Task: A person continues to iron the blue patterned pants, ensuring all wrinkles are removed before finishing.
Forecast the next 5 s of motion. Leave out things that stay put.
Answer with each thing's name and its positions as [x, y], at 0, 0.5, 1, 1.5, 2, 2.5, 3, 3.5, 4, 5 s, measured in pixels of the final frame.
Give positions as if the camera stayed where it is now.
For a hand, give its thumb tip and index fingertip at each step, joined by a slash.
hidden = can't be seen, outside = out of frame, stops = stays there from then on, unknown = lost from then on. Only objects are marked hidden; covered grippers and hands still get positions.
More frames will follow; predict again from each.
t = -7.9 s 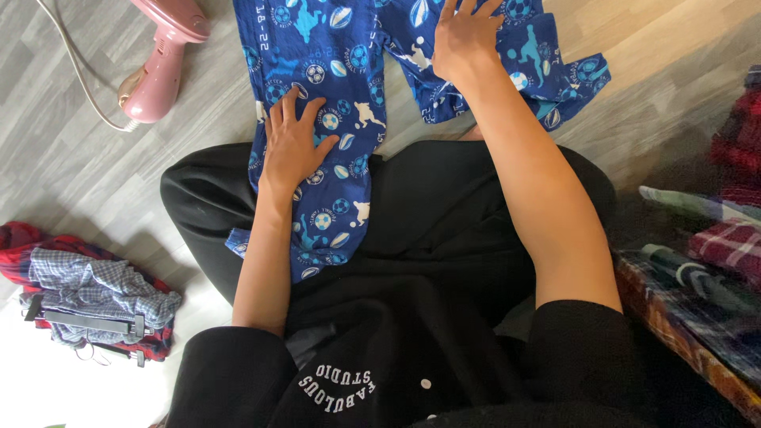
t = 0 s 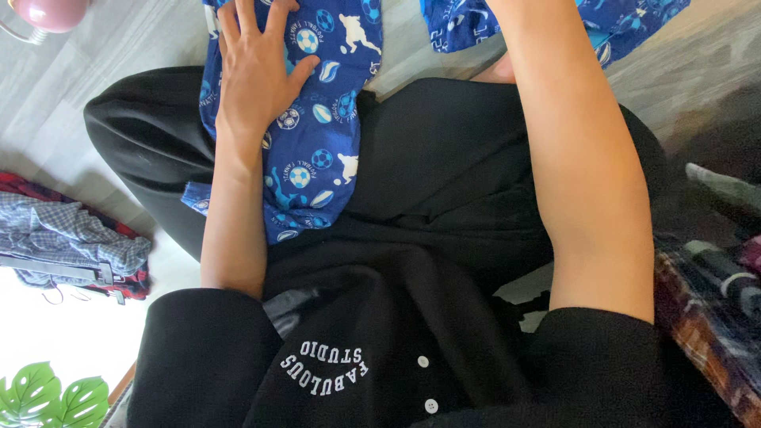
pink handheld steam iron: [50, 12] [50, 12] [50, 12] outside outside outside outside outside outside outside
left hand: [318, 52]/[293, 2] [316, 49]/outside [314, 68]/[292, 8] outside outside outside outside outside [164, 24]/[144, 1] outside

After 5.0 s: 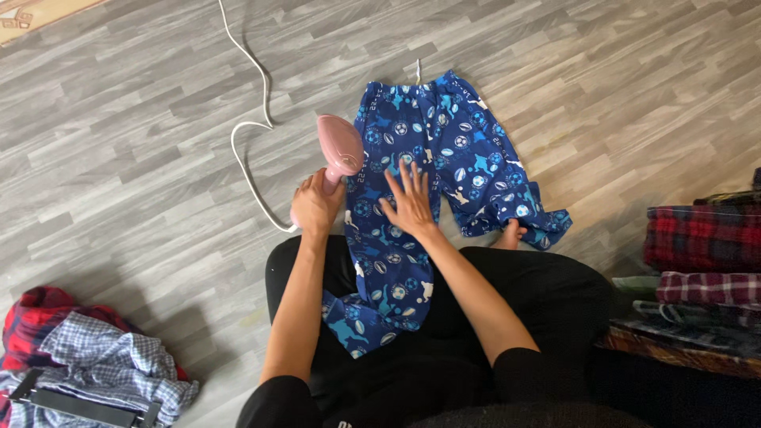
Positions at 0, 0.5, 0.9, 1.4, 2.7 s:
pink handheld steam iron: [334, 164] [338, 156] [344, 160] [345, 162] [367, 119]
left hand: [341, 183]/[326, 172] [343, 177]/[330, 163] [347, 183]/[335, 168] [347, 184]/[336, 170] [367, 142]/[358, 132]
right hand: [380, 199]/[385, 173] [441, 194]/[459, 162] [453, 193]/[474, 166] stops

